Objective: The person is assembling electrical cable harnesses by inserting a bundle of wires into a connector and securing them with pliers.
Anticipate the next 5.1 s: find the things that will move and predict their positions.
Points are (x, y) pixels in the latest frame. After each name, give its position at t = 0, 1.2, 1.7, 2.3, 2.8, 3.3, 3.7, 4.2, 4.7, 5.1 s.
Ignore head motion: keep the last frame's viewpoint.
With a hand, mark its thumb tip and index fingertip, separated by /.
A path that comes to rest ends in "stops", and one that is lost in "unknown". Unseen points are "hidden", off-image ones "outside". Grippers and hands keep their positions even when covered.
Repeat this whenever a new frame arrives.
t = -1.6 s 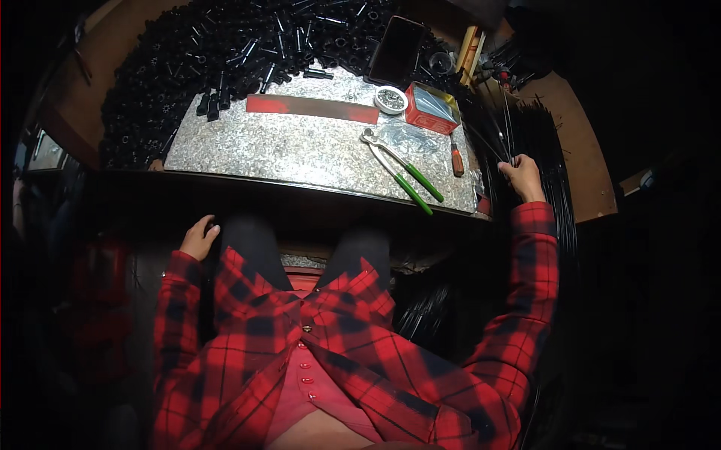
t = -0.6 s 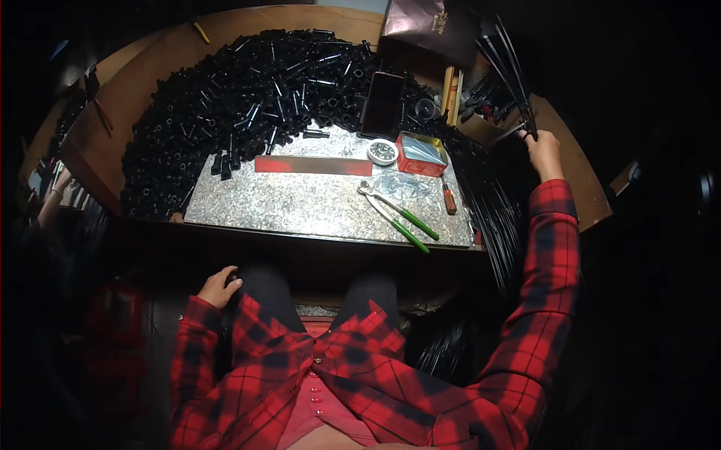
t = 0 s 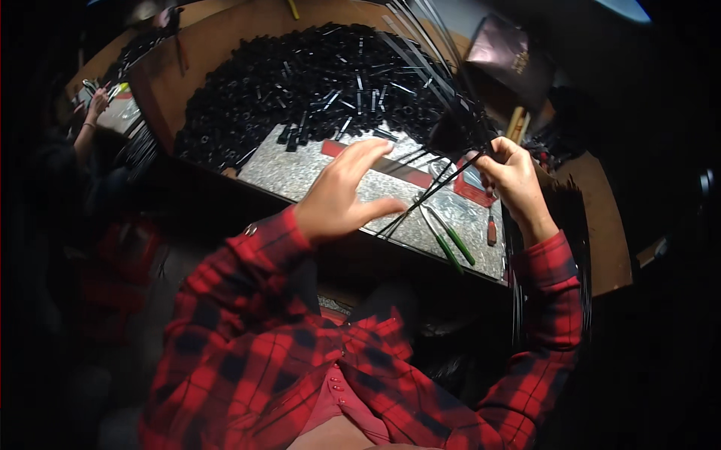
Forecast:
bundle of thin black rods: (464, 118) (429, 135) (373, 146) (350, 145) (362, 156) (326, 147) (350, 150) (389, 163) (365, 195) (369, 216)
single thin black rod: hidden hidden hidden hidden (400, 227) (549, 108) hidden hidden hidden hidden
left hand: (395, 202)/(383, 147) (201, 76)/(210, 80) (304, 93)/(311, 106) (368, 143)/(358, 117) (380, 152)/(376, 141) (348, 137)/(347, 135) (371, 132)/(370, 128) (402, 139)/(404, 135) (376, 207)/(393, 185) (371, 255)/(391, 216)
right hand: (473, 154)/(483, 159) (453, 173)/(457, 158) (391, 179)/(390, 145) (374, 205)/(379, 157) (388, 174)/(387, 180) (570, 135)/(564, 133) (517, 212)/(521, 216) (395, 258)/(384, 248) (357, 268)/(357, 271) (360, 266)/(359, 259)

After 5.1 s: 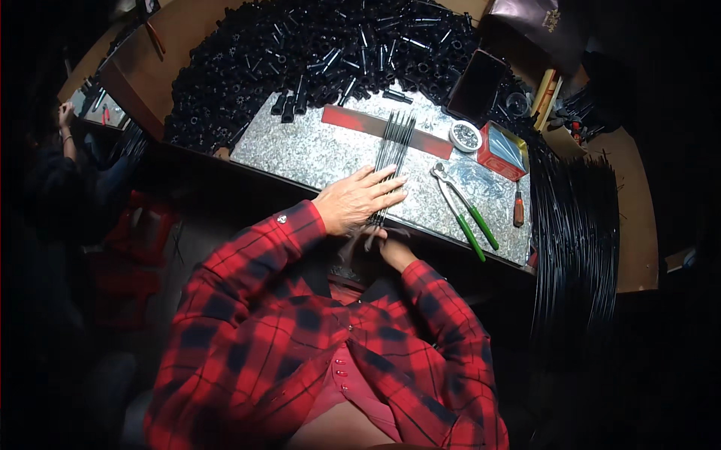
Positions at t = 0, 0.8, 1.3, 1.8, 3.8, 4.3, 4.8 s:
left hand: (382, 234)/(405, 191) (381, 220)/(403, 170) (384, 219)/(396, 164) (383, 226)/(402, 171) (376, 226)/(395, 170) stops
right hand: (375, 236)/(374, 228) (390, 255)/(394, 233) (393, 250)/(392, 231) (513, 148)/(517, 141) (432, 129)/(427, 117) (434, 125)/(427, 113) (439, 125)/(432, 119)

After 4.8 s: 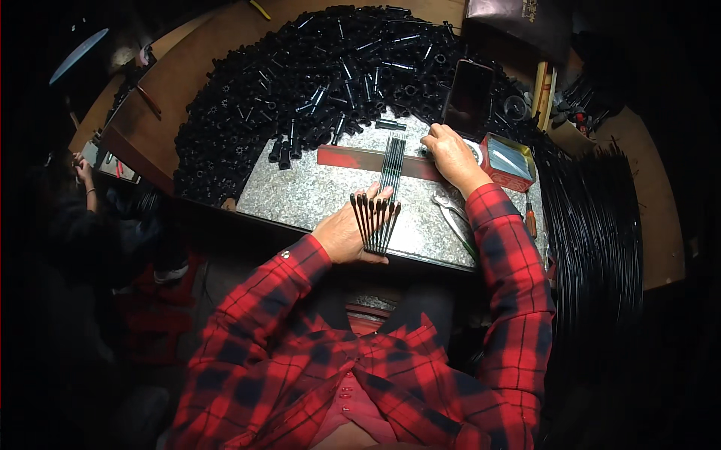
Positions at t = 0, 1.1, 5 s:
right hand: (435, 149)/(427, 143) (531, 163)/(528, 162) (425, 145)/(411, 132)

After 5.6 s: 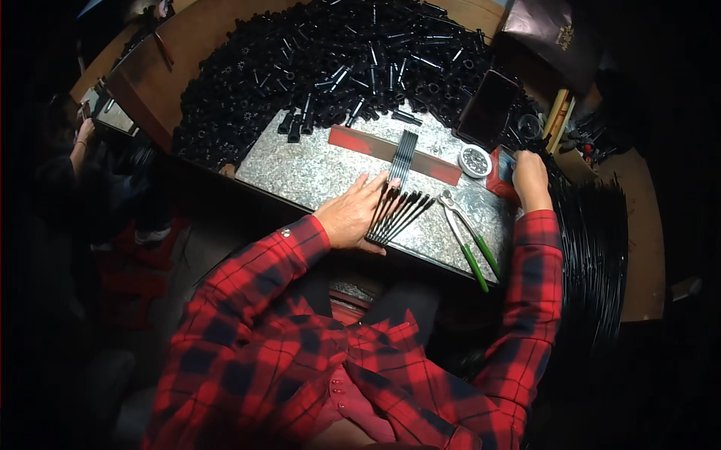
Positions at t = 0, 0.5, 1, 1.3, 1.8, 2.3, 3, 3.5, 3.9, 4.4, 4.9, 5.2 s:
bundle of thin black rods: (392, 206) (393, 206) (385, 225) (382, 228) (393, 240) (389, 236) (392, 233) (418, 251) (436, 227) (355, 220) (437, 234) (407, 257)
thin silver wire: hidden (525, 172) (451, 202) (449, 200) (457, 222) (442, 228) (420, 224) hidden hidden hidden hidden hidden
left hand: (380, 252)/(401, 197) (402, 249)/(422, 169) (433, 212)/(446, 199) (431, 218)/(442, 203) (432, 246)/(444, 224) (428, 256)/(436, 225) (420, 263)/(427, 229) (393, 274)/(415, 228) (432, 243)/(435, 225) (325, 188)/(336, 190) (367, 259)/(379, 253) (395, 206)/(400, 151)
right hand: (518, 162)/(512, 151) (526, 168)/(531, 168) (485, 226)/(469, 204) (483, 230)/(465, 206) (489, 235)/(476, 220) (469, 245)/(458, 230) (425, 242)/(418, 220) (509, 212)/(500, 186) (276, 88)/(303, 26) (367, 259)/(348, 251) (457, 206)/(438, 212) (375, 270)/(376, 259)

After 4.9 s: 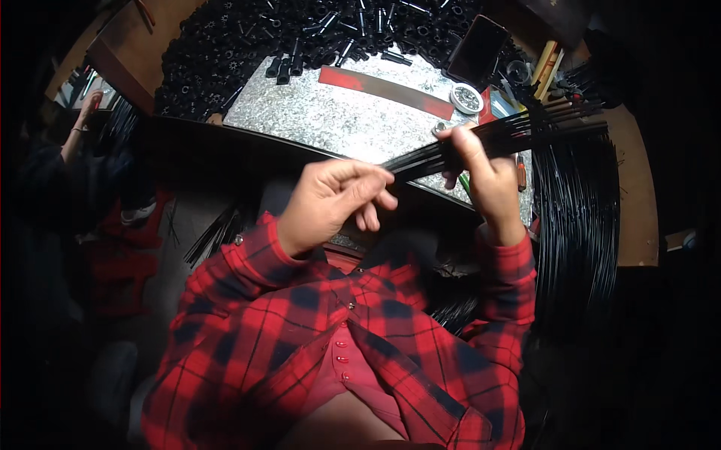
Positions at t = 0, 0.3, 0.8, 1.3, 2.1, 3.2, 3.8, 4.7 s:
bundle of thin black rods: (445, 155) (415, 181) (393, 203) (373, 204) (371, 207) (366, 206) stops
black plastic tubular connector: hidden hidden hidden hidden (298, 25) (360, 107) (358, 125) (370, 138)
left hand: (376, 181)/(386, 177) (412, 111)/(415, 60) (452, 157)/(471, 109) (362, 88)/(358, 63) (295, 30)/(295, 23) (363, 113)/(370, 100) (352, 124)/(363, 110) (358, 136)/(374, 123)
right hand: (464, 128)/(443, 137) (383, 195)/(382, 186) (377, 215)/(365, 198) (376, 178)/(372, 180) (377, 175)/(371, 181) (367, 172)/(364, 182) (371, 170)/(362, 181) (364, 174)/(357, 180)

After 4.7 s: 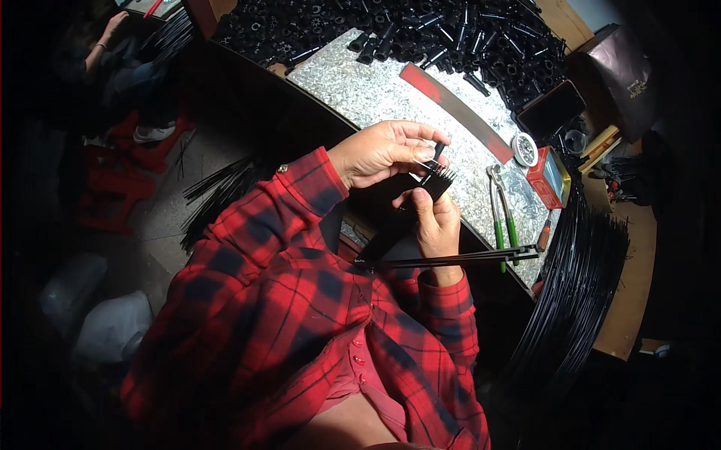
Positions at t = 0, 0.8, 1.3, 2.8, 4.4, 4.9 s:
black plastic tubular connector: (436, 156) (432, 156) (427, 165) (422, 164) (444, 169) (450, 178)
black plastic flanged sleeve: (477, 85) (477, 85) (477, 85) (477, 85) (485, 96) (476, 151)
left hand: (427, 150)/(444, 143) (421, 173)/(434, 160) (413, 181)/(430, 172) (408, 163)/(429, 172) (432, 169)/(456, 176) (435, 182)/(459, 188)
right hand: (418, 189)/(406, 191) (408, 195)/(405, 192) (406, 202)/(398, 200) (404, 195)/(398, 211) (484, 107)/(491, 95) (496, 159)/(493, 144)

